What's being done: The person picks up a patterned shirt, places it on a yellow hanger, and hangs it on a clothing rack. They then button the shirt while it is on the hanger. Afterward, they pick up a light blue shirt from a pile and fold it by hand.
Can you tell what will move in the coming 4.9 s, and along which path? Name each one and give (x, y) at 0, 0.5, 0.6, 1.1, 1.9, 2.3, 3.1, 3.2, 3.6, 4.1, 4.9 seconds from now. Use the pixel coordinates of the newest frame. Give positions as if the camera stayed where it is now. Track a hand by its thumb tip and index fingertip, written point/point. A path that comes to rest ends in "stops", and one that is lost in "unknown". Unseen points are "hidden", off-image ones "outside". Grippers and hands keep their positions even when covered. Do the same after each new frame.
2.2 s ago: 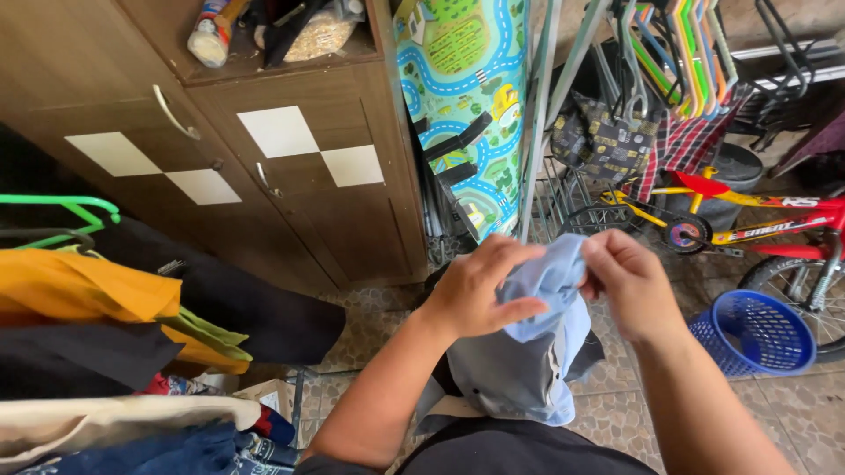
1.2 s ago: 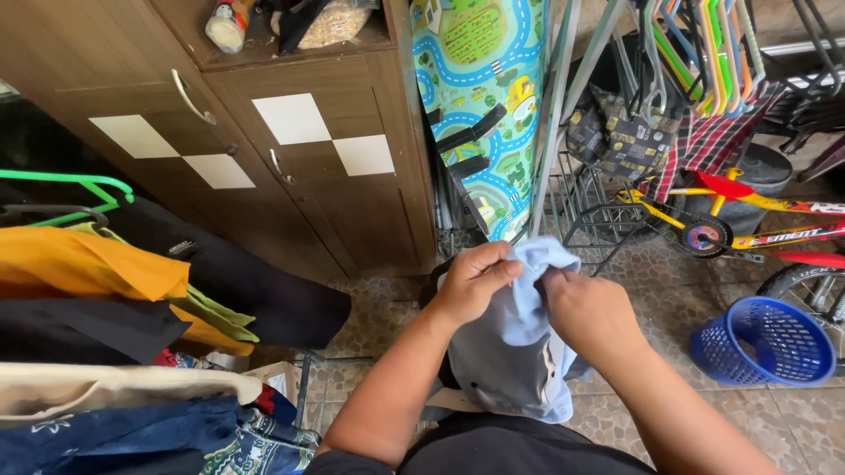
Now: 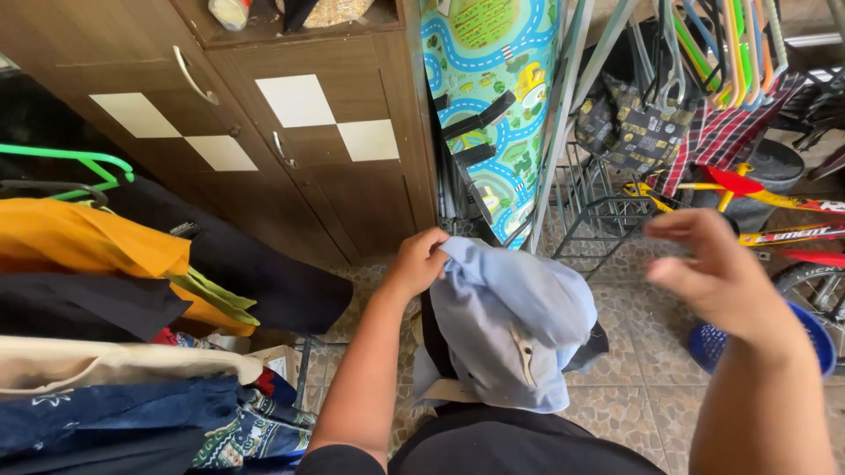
light blue shirt with black collar and cuffs: (508, 321) (511, 315) (510, 313) (512, 317) (512, 327) (519, 332) (531, 347) (537, 344) (530, 328) (546, 352) (557, 352)
left hand: (444, 250)/(449, 255) (469, 270)/(461, 238) (501, 292)/(496, 266) (503, 286)/(502, 283) (505, 283)/(503, 268) (522, 303)/(514, 293) (554, 306)/(546, 300) (561, 338)/(537, 278) (448, 300)/(460, 281) (592, 303)/(578, 285) (580, 287)/(575, 292)
right hand: (654, 270)/(655, 231) (545, 317)/(562, 286) (539, 299)/(560, 271) (552, 285)/(577, 232) (547, 303)/(549, 273) (569, 293)/(564, 261) (559, 304)/(559, 303) (577, 297)/(577, 298) (659, 267)/(666, 269) (610, 289)/(623, 283) (607, 289)/(598, 289)

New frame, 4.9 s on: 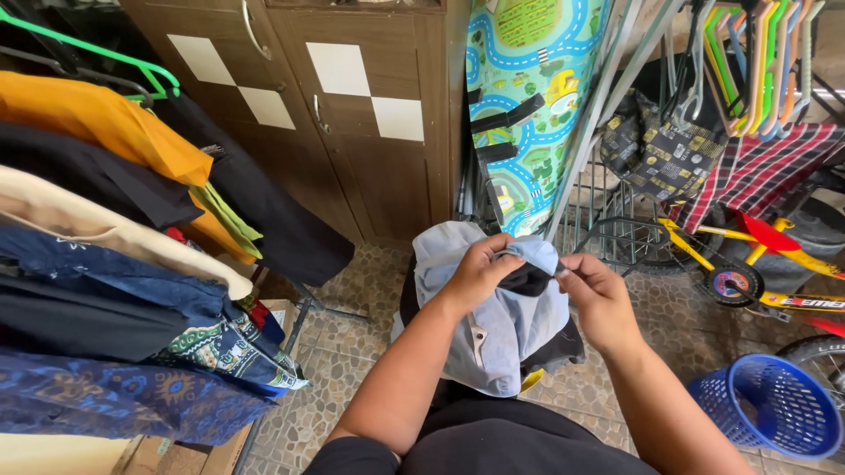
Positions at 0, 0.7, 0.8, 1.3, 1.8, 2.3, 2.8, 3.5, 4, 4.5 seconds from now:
light blue shirt with black collar and cuffs: (499, 317) (494, 325) (493, 326) (491, 314) (497, 323) (497, 300) (493, 303) (500, 320) (395, 438) outside
left hand: (528, 256)/(522, 260) (537, 297)/(522, 262) (528, 289)/(509, 281) (505, 254)/(489, 275) (523, 308)/(534, 235) (474, 277)/(471, 250) (443, 268)/(430, 257) (427, 321)/(454, 279) (298, 453)/(318, 425) outside
right hand: (562, 273)/(554, 271) (567, 255)/(555, 261) (557, 257)/(549, 260) (547, 273)/(550, 267) (544, 288)/(553, 291) (705, 234)/(727, 247) (599, 279)/(597, 262) (552, 291)/(544, 265) (423, 390)/(416, 361) outside/(286, 452)

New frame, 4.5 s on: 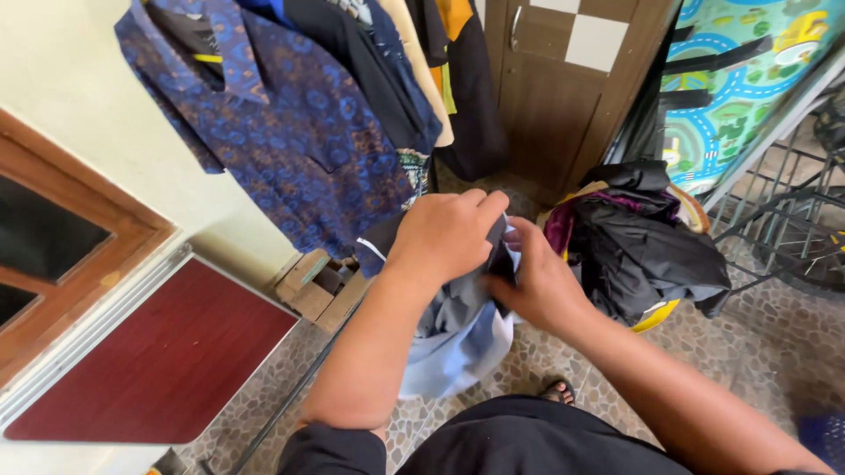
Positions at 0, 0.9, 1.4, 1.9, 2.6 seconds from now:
light blue shirt with black collar and cuffs: (456, 323) (476, 308) (545, 320) (608, 291) (646, 251)
left hand: (475, 237)/(490, 206) (414, 260)/(429, 237) (444, 265)/(444, 251) (531, 219)/(536, 197) (574, 201)/(554, 177)
right hand: (489, 282)/(513, 224) (563, 283)/(546, 289) (647, 212)/(641, 201) (763, 222)/(753, 210) outside

